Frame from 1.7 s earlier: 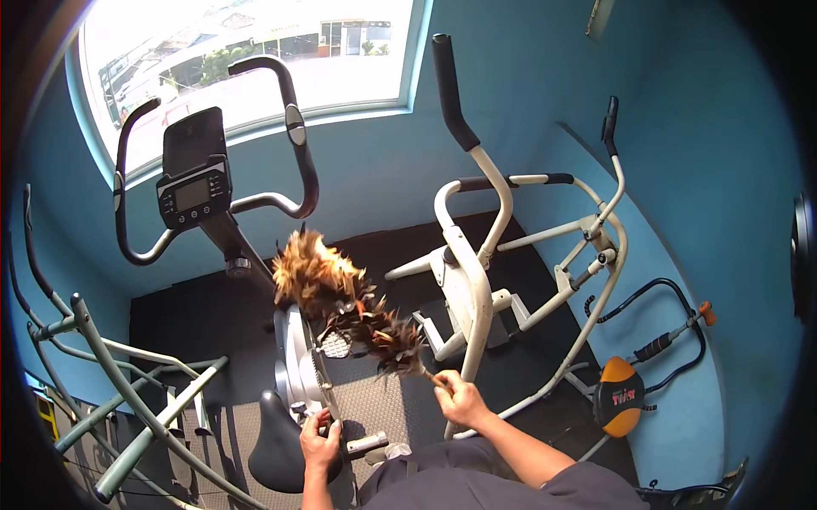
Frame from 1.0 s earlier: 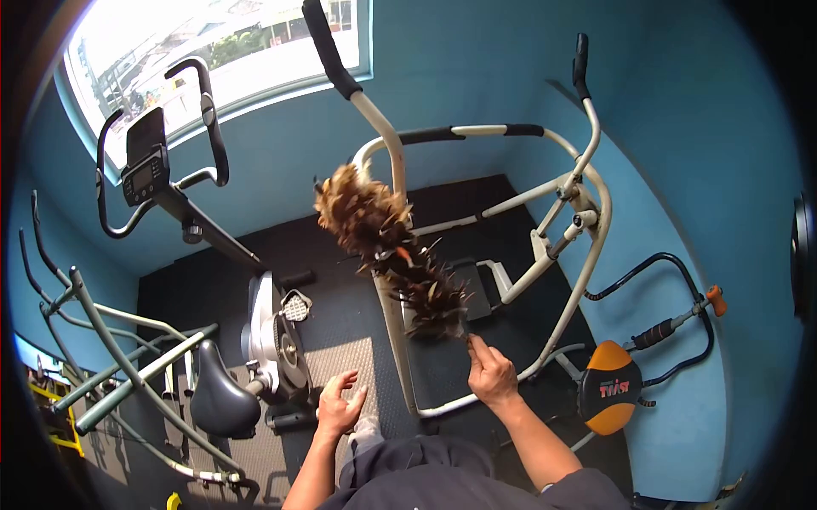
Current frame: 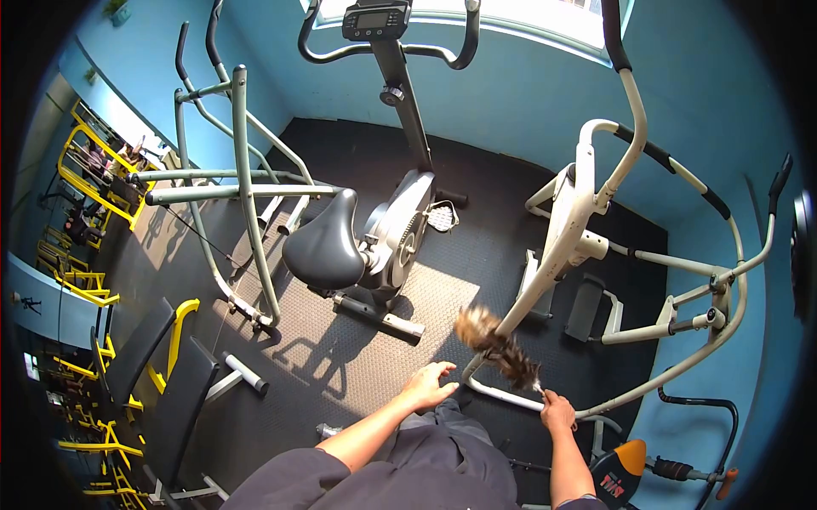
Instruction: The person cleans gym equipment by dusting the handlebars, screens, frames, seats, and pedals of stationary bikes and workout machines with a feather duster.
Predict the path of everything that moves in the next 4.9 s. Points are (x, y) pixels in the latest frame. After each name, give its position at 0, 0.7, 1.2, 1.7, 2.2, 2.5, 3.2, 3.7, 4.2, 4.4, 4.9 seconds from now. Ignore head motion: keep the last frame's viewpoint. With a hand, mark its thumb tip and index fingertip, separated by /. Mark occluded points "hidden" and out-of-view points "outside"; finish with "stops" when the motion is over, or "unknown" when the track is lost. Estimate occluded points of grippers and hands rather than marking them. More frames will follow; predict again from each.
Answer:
brown feather duster: (506, 356) (531, 363) (528, 376) (566, 292) (585, 309) (592, 261) (593, 176) (607, 184) (631, 221) (648, 248) (662, 221)
left hand: (457, 385)/(454, 366) (554, 284)/(532, 265) (543, 273)/(526, 261) (547, 278)/(527, 266) (564, 266)/(541, 249) (608, 200)/(588, 170) (604, 197)/(585, 167) (596, 193)/(575, 163) (594, 193)/(571, 164) (602, 190)/(572, 163) (602, 190)/(575, 171)
right hand: (546, 400)/(548, 391) (517, 420)/(517, 415) (513, 424)/(511, 421) (549, 363)/(549, 355) (576, 358)/(574, 354) (603, 322)/(601, 316) (634, 248)/(630, 244) (653, 246)/(648, 238) (680, 280)/(675, 276) (703, 289)/(697, 285) (715, 258)/(710, 253)

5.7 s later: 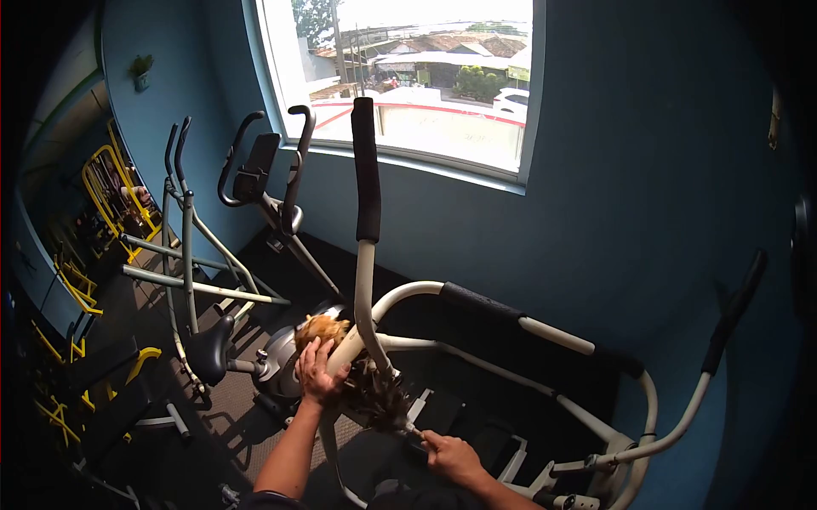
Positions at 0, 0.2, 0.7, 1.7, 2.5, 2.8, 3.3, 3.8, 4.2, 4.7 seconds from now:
brown feather duster: (368, 385) (386, 382) (511, 364) (545, 344) (581, 348) (577, 360) (600, 368) (628, 426) (616, 401) (622, 472)
left hand: (349, 367)/(329, 342) (351, 369)/(330, 340) (361, 376)/(342, 345) (482, 320)/(454, 281) (560, 382)/(565, 329) (561, 381)/(561, 329) (553, 377)/(567, 330) (557, 385)/(564, 330) (558, 387)/(563, 331) (595, 419)/(600, 371)
right hand: (431, 444)/(431, 441) (451, 439)/(446, 431) (596, 447)/(592, 439) (530, 439)/(533, 428) (554, 449)/(562, 437) (556, 457)/(566, 450) (564, 459)/(575, 454) (554, 482)/(556, 482) (542, 496)/(533, 501) outside

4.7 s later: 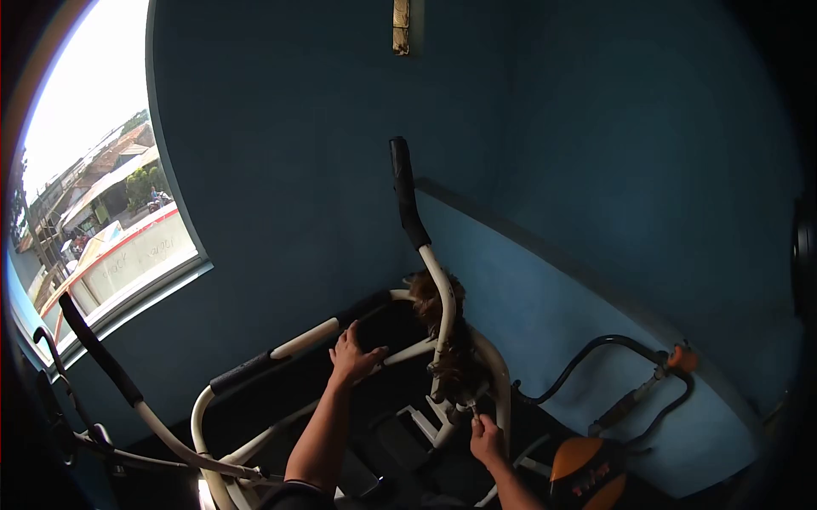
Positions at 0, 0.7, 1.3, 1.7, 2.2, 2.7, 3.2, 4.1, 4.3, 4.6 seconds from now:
brown feather duster: (453, 351) (472, 390) (460, 444) (453, 439) (435, 436) (403, 427) (381, 444) (337, 493) (356, 483) (354, 493)
left hand: (384, 353)/(352, 327) (454, 339)/(441, 334) (455, 339)/(441, 333) (453, 341)/(442, 336) (413, 452)/(402, 450) (403, 476)/(395, 479) (385, 502)/(373, 508) (326, 503)/(314, 509) (322, 509)/outside outside
right hand: (478, 421)/(481, 425) (491, 460)/(494, 464) (492, 498)/(496, 500) (480, 493)/(485, 495) (467, 471)/(470, 474) (426, 455)/(430, 456) (416, 468)/(418, 468) (397, 492)/(394, 491) (413, 481)/(414, 478) (427, 483)/(422, 479)

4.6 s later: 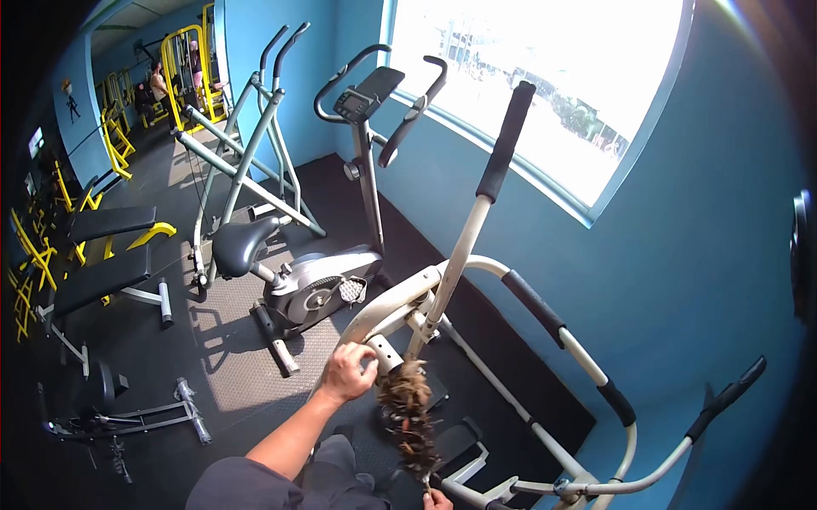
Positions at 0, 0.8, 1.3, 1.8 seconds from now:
brown feather duster: (411, 423) (526, 239) (512, 145) (506, 423)
left hand: (379, 368)/(372, 355) (431, 304)/(423, 261) (438, 313)/(433, 264) (426, 314)/(421, 275)
right hand: (427, 492)/(430, 486) (530, 383)/(534, 370) (536, 289)/(542, 279) (447, 499)/(447, 498)

